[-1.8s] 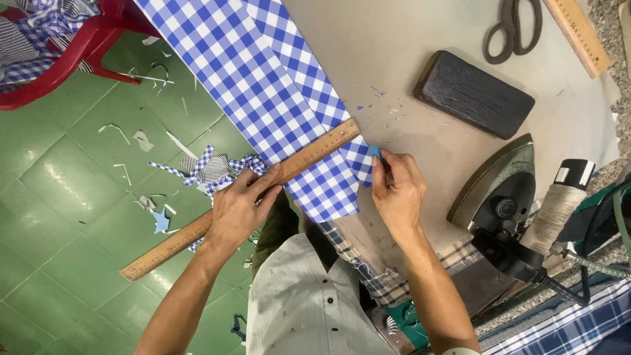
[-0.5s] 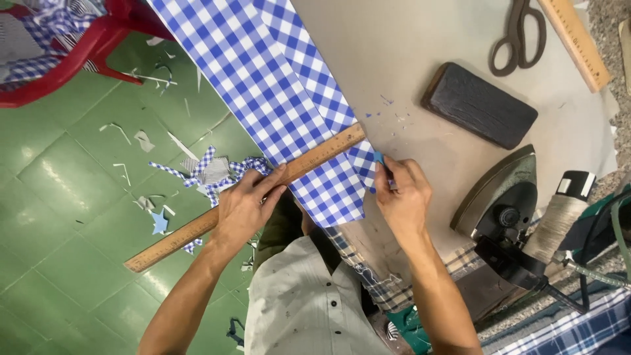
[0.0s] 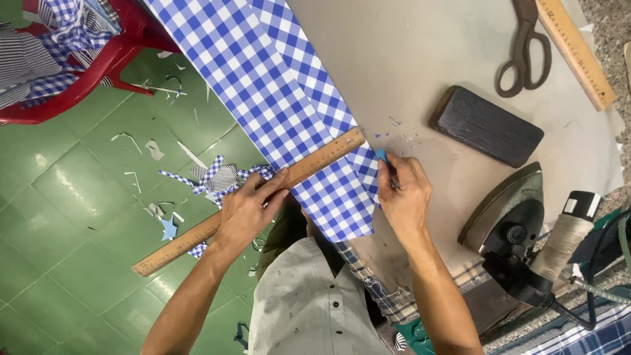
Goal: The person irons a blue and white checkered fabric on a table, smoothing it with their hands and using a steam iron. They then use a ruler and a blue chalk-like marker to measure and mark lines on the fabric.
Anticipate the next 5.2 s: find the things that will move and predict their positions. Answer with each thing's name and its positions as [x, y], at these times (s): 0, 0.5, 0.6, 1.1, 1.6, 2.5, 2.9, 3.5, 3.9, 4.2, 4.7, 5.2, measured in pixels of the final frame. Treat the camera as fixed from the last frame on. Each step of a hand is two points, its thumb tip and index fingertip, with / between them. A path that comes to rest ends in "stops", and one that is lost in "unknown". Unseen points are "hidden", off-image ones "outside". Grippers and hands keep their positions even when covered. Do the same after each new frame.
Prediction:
wooden ruler: [249, 202] [246, 201] [247, 201] [247, 200] [248, 201] [258, 213] [257, 211] [256, 211] [237, 189] [214, 163] [207, 154] [208, 155]
blue tailor's chalk: [381, 155] [361, 153] [358, 151] [356, 152] [356, 151] [386, 164] [369, 163] [365, 164] [367, 164] [366, 162] stops
left hand: [283, 192]/[287, 174] [283, 191]/[287, 174] [283, 192]/[287, 175] [285, 190]/[287, 174] [285, 190]/[287, 175] [291, 204]/[294, 184] [291, 200]/[295, 184] [292, 202]/[295, 183] [269, 175]/[269, 158] [248, 150]/[247, 130] [246, 143]/[247, 120] [248, 144]/[250, 120]
right hand: [384, 160]/[387, 155] [363, 159]/[365, 154] [361, 158]/[364, 153] [359, 157]/[361, 152] [359, 158]/[361, 153] [389, 170]/[392, 165] [372, 171]/[374, 165] [366, 170]/[369, 165] [365, 169]/[366, 165] stops

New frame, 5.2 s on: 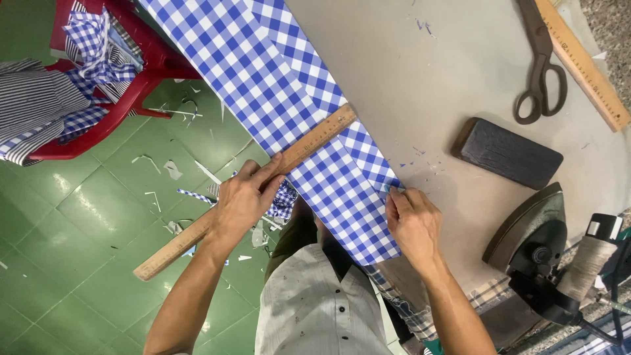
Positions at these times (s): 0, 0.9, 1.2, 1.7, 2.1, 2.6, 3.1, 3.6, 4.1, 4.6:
wooden ruler: [246, 192] [239, 185] [239, 186] [242, 194] [259, 221] [258, 221] [258, 219] [257, 218] [258, 218] [269, 234]
blue tailor's chalk: [390, 188] [349, 130] [348, 129] [397, 151] [398, 161] [390, 168] [378, 164] [374, 157] [372, 160] [419, 182]
left hand: [281, 179]/[282, 158] [277, 174]/[279, 158] [277, 174]/[279, 159] [280, 178]/[282, 163] [298, 203]/[300, 186] [300, 204]/[299, 187] [298, 202]/[298, 186] [300, 201]/[300, 187] [300, 202]/[301, 186] [309, 217]/[310, 199]
right hand: [391, 199]/[389, 191] [351, 137]/[351, 130] [352, 140]/[349, 132] [401, 159]/[404, 152] [403, 168]/[405, 160] [385, 172]/[389, 168] [374, 165]/[373, 158] [372, 161]/[374, 147] [371, 166]/[370, 151] [417, 186]/[418, 179]

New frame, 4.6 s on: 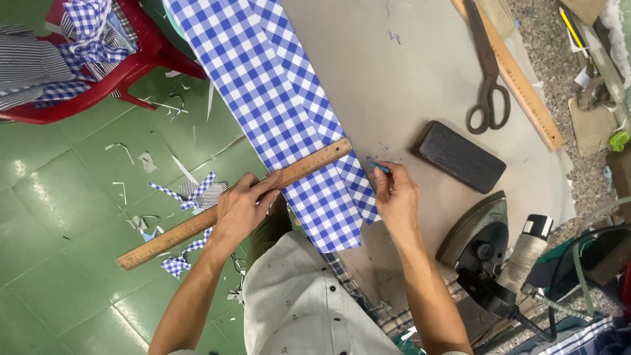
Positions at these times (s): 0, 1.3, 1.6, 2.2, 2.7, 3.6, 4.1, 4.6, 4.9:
wooden ruler: [235, 204] [238, 205] [234, 201] [145, 66] [145, 55] [142, 50] [145, 53] [159, 72] [156, 68]
blue tailor's chalk: [380, 167] [348, 161] [349, 162] [355, 105] [287, 14] outside [298, 16] [307, 38] [297, 30]
left hand: [275, 194]/[279, 177] [279, 195]/[279, 182] [277, 191]/[279, 178] [192, 53]/[191, 33] [192, 49]/[194, 30] [192, 45]/[195, 27] [192, 50]/[195, 28] [202, 67]/[205, 46] [202, 63]/[204, 44]
right hand: [378, 170]/[379, 165] [348, 165]/[350, 157] [350, 165]/[352, 156] [354, 109]/[357, 100] [283, 15]/[288, 8] outside [297, 20]/[300, 9] [305, 41]/[309, 33] [294, 34]/[299, 27]

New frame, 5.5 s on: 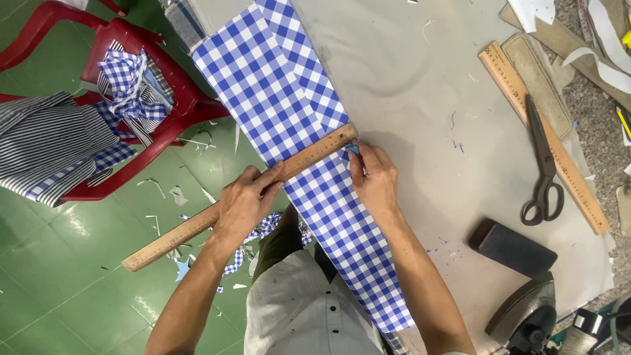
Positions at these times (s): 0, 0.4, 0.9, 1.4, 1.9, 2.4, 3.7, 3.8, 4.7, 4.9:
wooden ruler: [240, 197] [240, 198] [257, 222] [256, 220] [255, 217] [253, 217] [272, 239] [272, 238] [267, 236] [267, 236]
blue tailor's chalk: [353, 149] [351, 150] [394, 186] [388, 184] [377, 176] [366, 172] [415, 214] [414, 213] [377, 192] [377, 192]
left hand: [280, 185]/[283, 167] [282, 186]/[283, 168] [294, 209]/[297, 192] [293, 207]/[295, 189] [293, 204]/[296, 188] [294, 205]/[296, 188] [306, 225]/[308, 208] stops
right hand: [353, 152]/[354, 144] [350, 153]/[351, 145] [393, 190]/[395, 181] [387, 188]/[388, 180] [375, 179]/[378, 172] [366, 175]/[367, 167] [414, 218]/[417, 209] [412, 217]/[415, 208] [376, 195]/[377, 189] [376, 195]/[377, 187]

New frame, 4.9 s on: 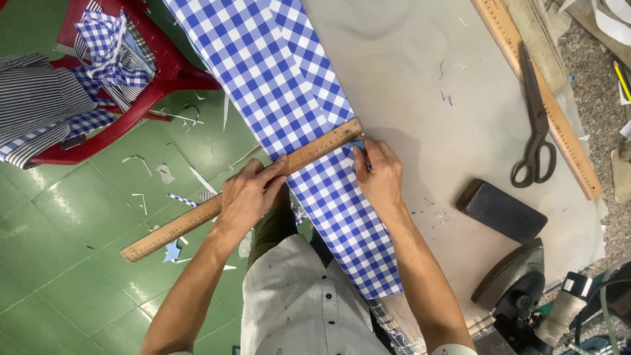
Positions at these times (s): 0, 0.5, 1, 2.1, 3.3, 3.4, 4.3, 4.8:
wooden ruler: [242, 190] [248, 200] [258, 212] [258, 211] [266, 223] [266, 223] [236, 178] [166, 98]
blue tailor's chalk: [358, 144] [405, 173] [402, 181] [367, 168] [382, 186] [379, 183] [410, 187] [372, 143]
left hand: [284, 181]/[286, 162] [288, 190]/[292, 174] [293, 201]/[297, 181] [295, 199]/[298, 182] [301, 211]/[303, 194] [301, 211]/[304, 193] [267, 172]/[270, 148] [221, 102]/[224, 84]
right hand: [357, 147]/[359, 139] [403, 178]/[406, 168] [399, 184]/[404, 175] [368, 172]/[368, 165] [380, 189]/[382, 180] [378, 186]/[380, 178] [406, 193]/[411, 182] [367, 146]/[372, 137]

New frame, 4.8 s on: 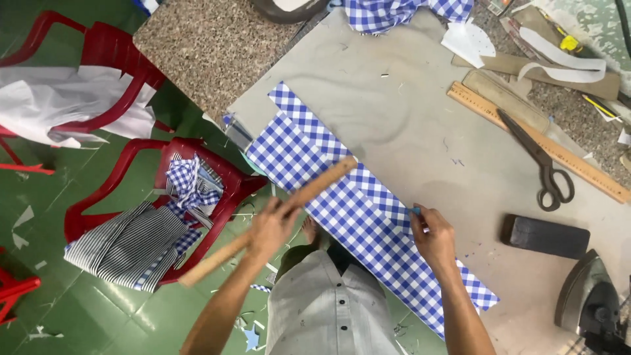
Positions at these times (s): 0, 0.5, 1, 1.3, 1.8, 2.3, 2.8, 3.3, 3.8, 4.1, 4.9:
wooden ruler: [268, 221] [291, 236] [292, 230] [292, 230] [291, 230] [291, 229] [250, 188] [221, 158] [215, 151] stops
blue tailor's chalk: [415, 210] [405, 190] [387, 179] [375, 179] [368, 178] [377, 177] [365, 157] [333, 126] [307, 102] [289, 90] [283, 92]
left hand: [302, 213]/[300, 200] [319, 221]/[317, 203] [318, 218]/[317, 203] [319, 218]/[317, 202] [318, 218]/[317, 203] [317, 218]/[317, 203] [274, 176]/[270, 160] [247, 146]/[242, 129] [243, 141]/[240, 125] stops
right hand: [413, 214]/[414, 206] [404, 194]/[406, 186] [385, 182]/[385, 176] [373, 181]/[373, 176] [366, 181]/[366, 175] [377, 181]/[375, 172] [364, 160]/[364, 151] [333, 128]/[332, 120] [305, 105]/[305, 99] [288, 92]/[288, 86] [281, 94]/[282, 89]

